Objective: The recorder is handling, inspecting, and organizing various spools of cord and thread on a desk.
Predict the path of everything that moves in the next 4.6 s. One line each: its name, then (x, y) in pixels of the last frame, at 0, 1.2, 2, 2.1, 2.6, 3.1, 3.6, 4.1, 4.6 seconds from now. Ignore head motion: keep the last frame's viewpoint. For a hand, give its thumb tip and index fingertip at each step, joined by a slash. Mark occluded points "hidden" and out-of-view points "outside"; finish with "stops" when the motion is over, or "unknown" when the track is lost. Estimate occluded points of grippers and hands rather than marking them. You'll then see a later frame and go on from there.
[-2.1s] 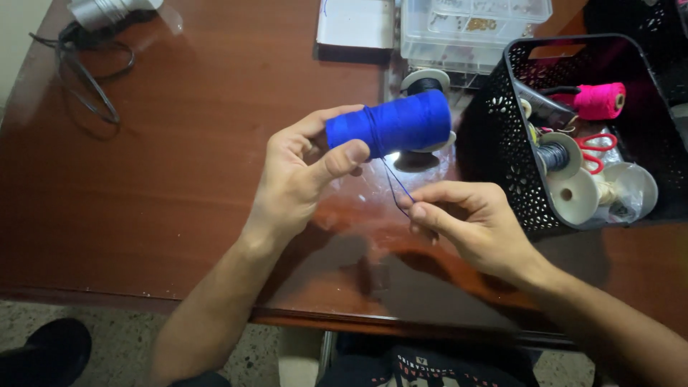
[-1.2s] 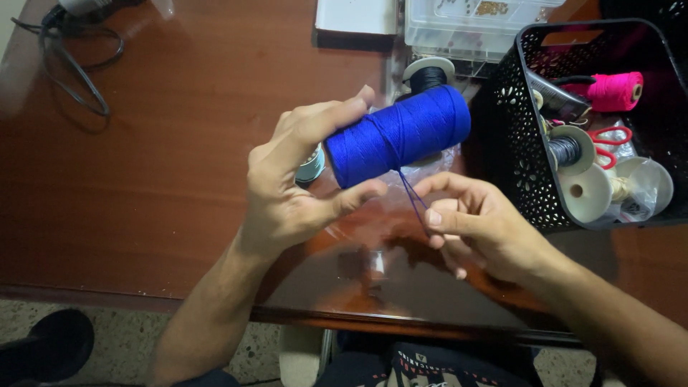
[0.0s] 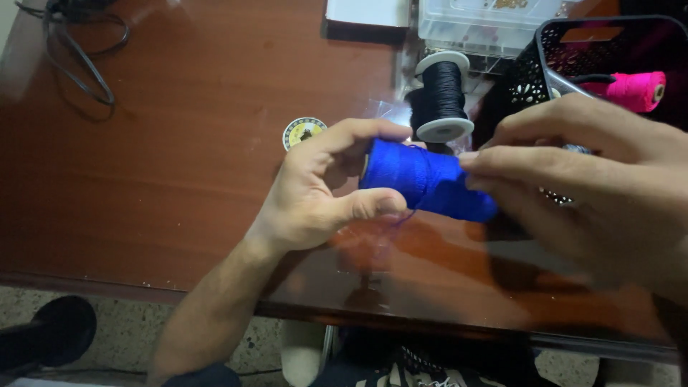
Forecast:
blue thread spool: (428, 182) (431, 138) (430, 136) (433, 140) (432, 133) (434, 125) (449, 127) (438, 125) (415, 115)
left hand: (394, 210)/(398, 138) (417, 226)/(379, 147) (428, 219)/(395, 151) (428, 216)/(398, 153) (430, 202)/(399, 146) (427, 204)/(402, 145) (422, 185)/(405, 146) (403, 176)/(390, 137) (395, 166)/(368, 128)
right hand: (481, 188)/(469, 155) (438, 180)/(451, 155) (449, 166)/(461, 145) (457, 167)/(474, 145) (533, 115)/(529, 92) (450, 159)/(448, 133) (500, 166)/(514, 150) (525, 176)/(519, 183) (435, 153)/(441, 149)

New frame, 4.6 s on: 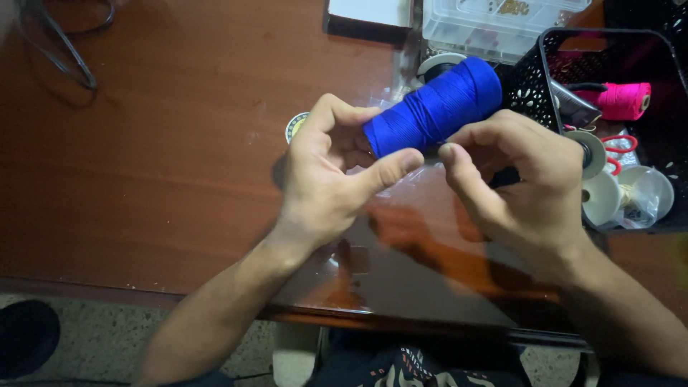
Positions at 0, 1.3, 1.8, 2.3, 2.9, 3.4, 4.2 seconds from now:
blue thread spool: (433, 111) (439, 228) (449, 205) (447, 178) (435, 167) (432, 132) (432, 130)
left hand: (411, 161)/(383, 122) (418, 230)/(403, 202) (417, 225)/(407, 181) (419, 212)/(411, 166) (412, 194)/(391, 157) (410, 170)/(376, 133) (417, 187)/(393, 147)
right hand: (448, 151)/(454, 147) (489, 168)/(466, 164) (566, 168)/(534, 158) (565, 200)/(543, 159) (554, 198)/(514, 115) (521, 256)/(500, 186) (446, 156)/(452, 134)

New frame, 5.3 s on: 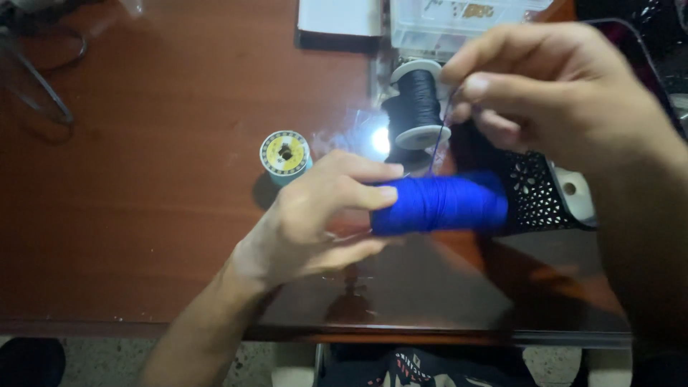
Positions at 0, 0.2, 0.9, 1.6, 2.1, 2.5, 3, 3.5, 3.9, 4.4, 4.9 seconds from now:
blue thread spool: (439, 204) (429, 202) (368, 98) (385, 109) (374, 109) (360, 103) (321, 95) (376, 298) (396, 229) (402, 156) (412, 252)
left hand: (385, 241)/(384, 194) (375, 248)/(356, 181) (322, 153)/(295, 123) (329, 158)/(312, 135) (319, 155)/(305, 132) (304, 146)/(292, 125) (268, 134)/(246, 112) (344, 267)/(346, 229) (373, 221)/(363, 198) (355, 162)/(340, 150) (393, 242)/(385, 218)
right hand: (483, 87)/(459, 83) (463, 136)/(439, 115) (498, 287)/(472, 267) (367, 209)/(360, 185) (355, 222)/(350, 221) (374, 198)/(375, 195) (405, 201)/(407, 194) (417, 169)/(422, 167) (540, 115)/(555, 115) (443, 282)/(441, 265) (446, 214)/(440, 227)

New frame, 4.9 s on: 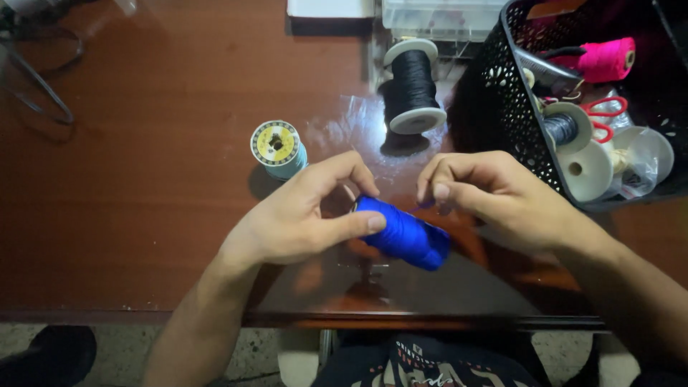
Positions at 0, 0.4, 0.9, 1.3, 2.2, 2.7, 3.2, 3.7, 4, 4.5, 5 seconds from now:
blue thread spool: (401, 233) (371, 232) (369, 233) (368, 230) (374, 233) (376, 231) (381, 234) (372, 226) (377, 223) (377, 229) (369, 234)
left hand: (381, 224)/(374, 200) (378, 206)/(378, 186) (359, 245)/(358, 223) (356, 257)/(363, 233) (368, 261)/(359, 232) (371, 258)/(363, 228) (370, 248)/(365, 222) (370, 241)/(364, 221) (369, 239)/(360, 225) (371, 247)/(365, 234) (367, 244)/(363, 227)
right hand: (437, 194)/(432, 208) (411, 229)/(404, 230) (400, 232)/(387, 215) (392, 226)/(384, 187) (390, 227)/(379, 198) (388, 229)/(379, 172) (390, 228)/(376, 161) (382, 216)/(382, 150) (386, 216)/(393, 161) (388, 217)/(403, 169) (389, 237)/(387, 162)

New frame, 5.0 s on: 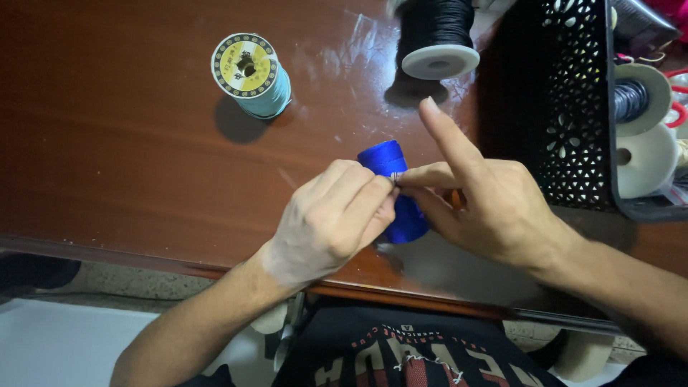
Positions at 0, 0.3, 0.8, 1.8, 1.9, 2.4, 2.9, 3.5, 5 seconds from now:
blue thread spool: (393, 192) (387, 197) (391, 199) (384, 212) (384, 212) (378, 218) (367, 206) (369, 203) (356, 205)
left hand: (389, 204)/(387, 184) (387, 194)/(383, 175) (382, 210)/(389, 183) (374, 207)/(375, 193) (375, 209)/(375, 195) (384, 225)/(380, 195) (376, 221)/(378, 196) (356, 210)/(354, 208) (336, 227)/(346, 204)
right hand: (415, 197)/(436, 102) (414, 195)/(419, 89) (412, 196)/(419, 80) (409, 216)/(392, 182) (403, 218)/(388, 191) (398, 214)/(392, 203) (387, 238)/(372, 176) (372, 246)/(371, 167) (360, 247)/(364, 170)

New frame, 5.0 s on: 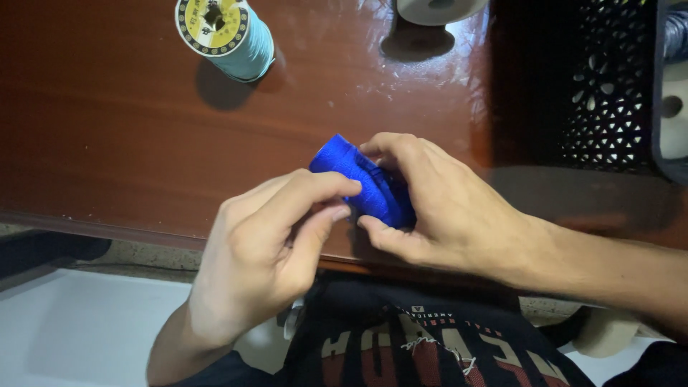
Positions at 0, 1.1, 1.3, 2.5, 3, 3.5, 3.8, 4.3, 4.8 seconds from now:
blue thread spool: (362, 184) (368, 188) (367, 187) (365, 188) (378, 197) (385, 199) (384, 194) stops
left hand: (338, 211)/(349, 186) (337, 208)/(336, 184) (336, 209)/(336, 179) (343, 200)/(344, 195) (362, 209)/(373, 168) (375, 223)/(385, 187) (374, 218)/(381, 190) (384, 198)/(382, 175) (386, 195)/(378, 172)
right hand: (368, 230)/(371, 144) (373, 230)/(373, 154) (371, 231)/(372, 153) (386, 202)/(361, 181) (405, 203)/(396, 182) (436, 175)/(431, 164) (434, 174)/(427, 165) (416, 171)/(412, 143) (408, 184)/(392, 154)

